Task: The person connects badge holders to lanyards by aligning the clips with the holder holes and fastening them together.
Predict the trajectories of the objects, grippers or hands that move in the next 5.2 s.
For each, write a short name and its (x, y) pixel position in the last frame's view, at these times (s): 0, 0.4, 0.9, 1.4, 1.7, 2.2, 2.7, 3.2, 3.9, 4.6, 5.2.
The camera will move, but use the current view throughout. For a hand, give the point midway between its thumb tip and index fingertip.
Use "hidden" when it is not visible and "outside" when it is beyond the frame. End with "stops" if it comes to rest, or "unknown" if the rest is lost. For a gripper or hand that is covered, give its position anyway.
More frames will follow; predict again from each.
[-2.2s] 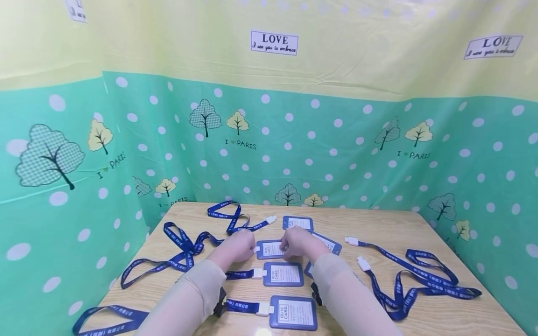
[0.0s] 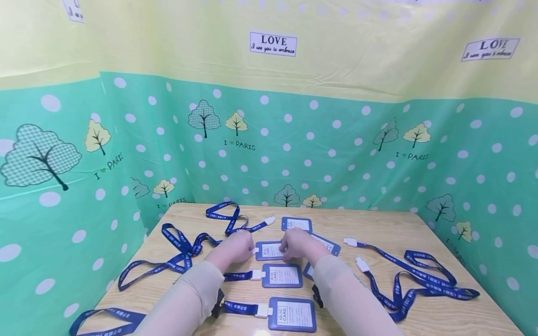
left hand: (248, 258) (247, 259) (250, 257) (256, 243) (258, 231) (260, 213) (266, 202) (271, 204) (266, 221) (260, 240) (255, 240)
right hand: (277, 259) (278, 259) (278, 257) (282, 245) (283, 238) (289, 226) (294, 212) (297, 206) (294, 216) (287, 225) (286, 229)

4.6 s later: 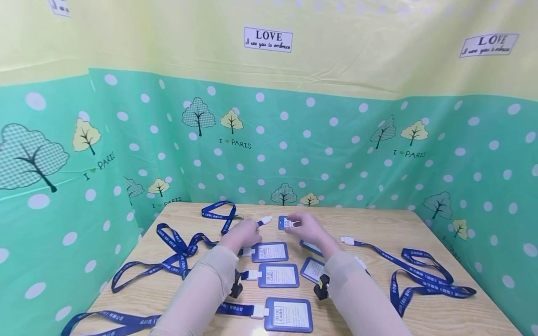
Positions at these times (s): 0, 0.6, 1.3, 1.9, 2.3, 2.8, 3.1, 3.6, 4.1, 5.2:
blue lanyard with white clip: (230, 217) (229, 217) (224, 219) (223, 219) (227, 217) (223, 216) (222, 217) (221, 216) (216, 215) (216, 215)
left hand: (256, 240) (251, 239) (240, 242) (242, 239) (249, 234) (248, 237) (245, 239) stops
right hand: (283, 225) (282, 229) (278, 233) (276, 233) (276, 231) (275, 233) (273, 234) (274, 233) (278, 218) (295, 216)

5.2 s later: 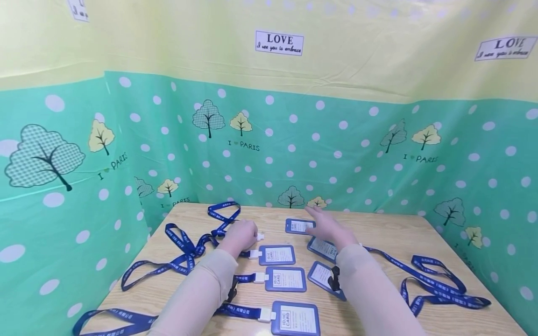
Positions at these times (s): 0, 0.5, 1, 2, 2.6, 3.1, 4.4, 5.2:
blue badge holder: (300, 227) (300, 226) (296, 226) (286, 233) stops
right hand: (303, 219) (302, 233) (298, 237) (288, 241) (287, 238) (287, 241) stops

